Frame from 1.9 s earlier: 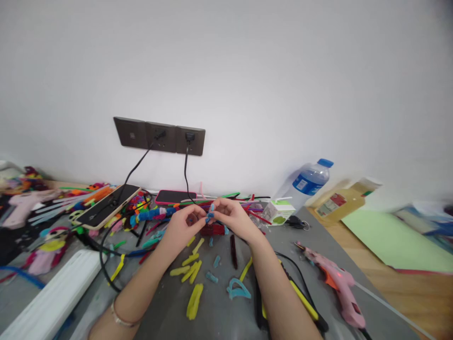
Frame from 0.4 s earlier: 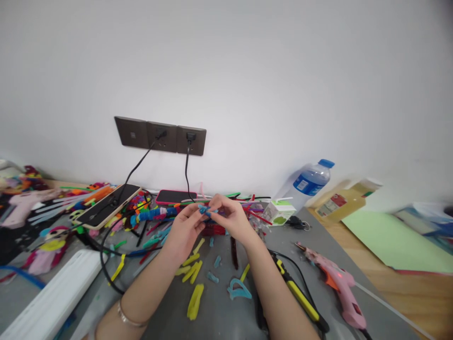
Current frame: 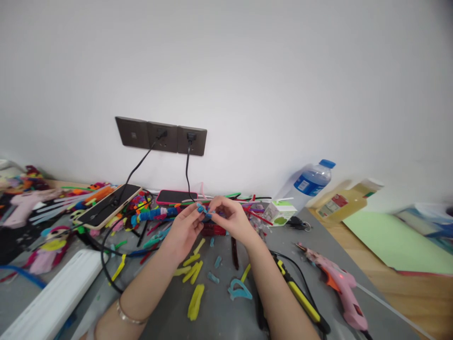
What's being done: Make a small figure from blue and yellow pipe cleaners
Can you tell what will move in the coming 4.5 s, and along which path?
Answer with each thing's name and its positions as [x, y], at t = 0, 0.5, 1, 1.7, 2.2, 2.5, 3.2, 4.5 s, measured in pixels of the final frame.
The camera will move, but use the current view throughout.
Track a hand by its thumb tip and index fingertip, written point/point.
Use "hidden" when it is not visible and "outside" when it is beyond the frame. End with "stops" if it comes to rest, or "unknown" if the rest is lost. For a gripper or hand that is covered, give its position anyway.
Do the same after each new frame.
small folded blue pipe cleaner piece: [202, 211] [208, 216] [213, 225] [210, 217] [212, 222] [210, 224] [214, 218] [211, 217]
left hand: [203, 208]/[199, 205] [212, 216]/[205, 214] [217, 226]/[212, 224] [212, 217]/[208, 213] [215, 224]/[210, 221] [211, 223]/[200, 214] [208, 220]/[208, 222] [205, 221]/[205, 229]
right hand: [208, 212]/[211, 215] [213, 217]/[215, 217] [216, 221]/[216, 222] [215, 217]/[217, 217] [212, 219]/[215, 218] [209, 220]/[210, 221] [216, 214]/[218, 217] [212, 212]/[211, 214]

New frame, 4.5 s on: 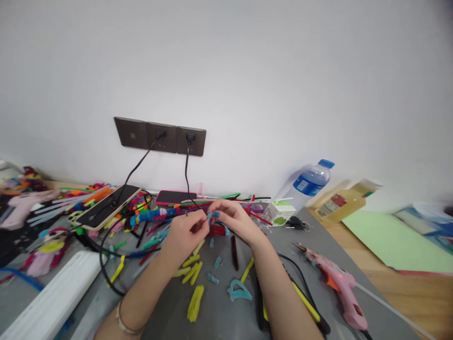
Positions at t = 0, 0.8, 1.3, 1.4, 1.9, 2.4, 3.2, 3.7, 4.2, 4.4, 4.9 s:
small folded blue pipe cleaner piece: [211, 217] [217, 224] [212, 219] [211, 219] [212, 221] [211, 220] [211, 216] [205, 213] [207, 215] stops
left hand: [205, 221]/[204, 230] [210, 230]/[211, 239] [203, 222]/[202, 231] [203, 222]/[202, 231] [204, 223]/[202, 232] [203, 222]/[202, 231] [204, 221]/[204, 226] [199, 219]/[196, 229] [199, 218]/[199, 227] stops
right hand: [212, 213]/[211, 215] [215, 224]/[218, 224] [210, 217]/[209, 215] [211, 217]/[210, 212] [211, 216]/[212, 217] [210, 217]/[211, 217] [209, 214]/[209, 216] stops

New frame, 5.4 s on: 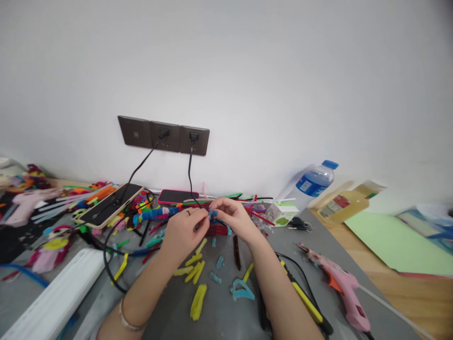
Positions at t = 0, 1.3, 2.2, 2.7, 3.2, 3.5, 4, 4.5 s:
small folded blue pipe cleaner piece: [212, 214] [215, 221] [220, 267] [216, 272] stops
short blue pipe cleaner piece: [214, 242] [214, 242] [214, 242] [214, 242] [214, 242] [215, 236] [217, 227] [210, 216]
left hand: [205, 217]/[207, 222] [208, 221]/[214, 221] [212, 260]/[219, 265] [210, 264]/[218, 272] [210, 239]/[213, 243] [214, 242]/[213, 241] [214, 229]/[215, 230] [210, 218]/[207, 215]
right hand: [211, 211]/[211, 212] [216, 209]/[217, 214] [224, 201]/[222, 202] [224, 201]/[222, 202] [224, 201]/[222, 202] [224, 201]/[222, 202] [223, 199]/[223, 203] [209, 213]/[211, 214]

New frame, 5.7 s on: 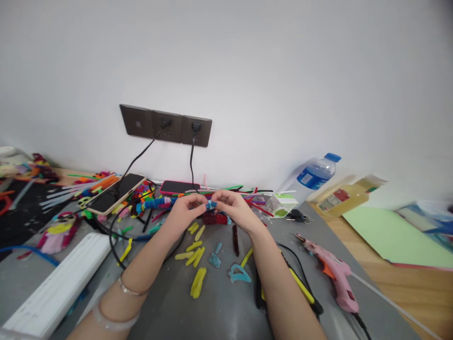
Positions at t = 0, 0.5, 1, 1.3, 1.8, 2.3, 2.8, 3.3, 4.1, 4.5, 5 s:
pink hot glue gun: [333, 265] [333, 265] [333, 265] [334, 266] [351, 246] [296, 226] [270, 213] [255, 194] [249, 206] stops
right hand: [210, 203]/[212, 204] [244, 181]/[243, 184] [341, 266]/[354, 284] [327, 273]/[338, 289] [327, 260]/[321, 256] [285, 238]/[281, 244] [263, 223]/[248, 223] [256, 204]/[238, 209] [247, 217]/[234, 225] [247, 219]/[234, 226] [248, 219]/[237, 228]

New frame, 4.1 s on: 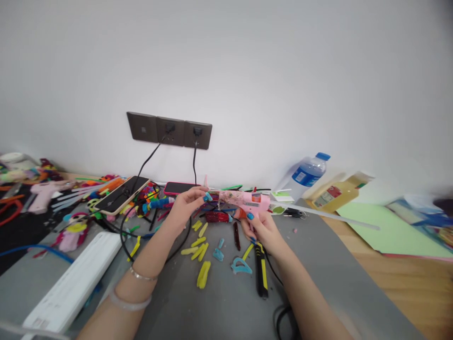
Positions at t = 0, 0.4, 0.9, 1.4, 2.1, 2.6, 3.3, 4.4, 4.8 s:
pink hot glue gun: [249, 202] [250, 203] [251, 203] [252, 203] [253, 203] [253, 203] [253, 203] [353, 247] [335, 259]
right hand: [247, 212]/[236, 221] [248, 214]/[235, 221] [248, 214]/[238, 223] [250, 215]/[240, 224] [251, 215]/[240, 224] [250, 215]/[241, 224] [250, 216]/[245, 227] [334, 246]/[332, 254] [329, 262]/[321, 267]

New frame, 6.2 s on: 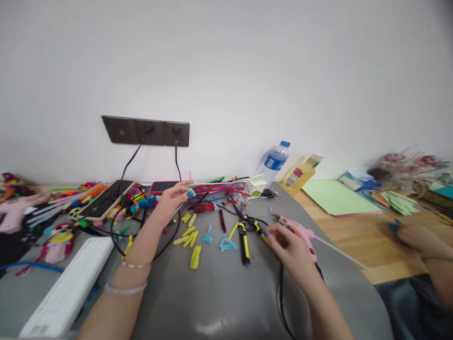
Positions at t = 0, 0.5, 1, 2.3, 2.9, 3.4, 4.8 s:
small folded blue pipe cleaner piece: [208, 238] [208, 238] [208, 238] [208, 238] [206, 215] [204, 197] [202, 201]
short blue pipe cleaner piece: [192, 193] [196, 198] [198, 200] stops
left hand: [192, 195]/[190, 195] [196, 198]/[194, 199] [199, 201]/[197, 203] stops
right hand: [265, 235]/[264, 235] [221, 228]/[214, 230] [215, 228]/[211, 231] [218, 227]/[214, 229] [215, 230]/[210, 232] [204, 197]/[206, 198] [201, 200]/[203, 202]

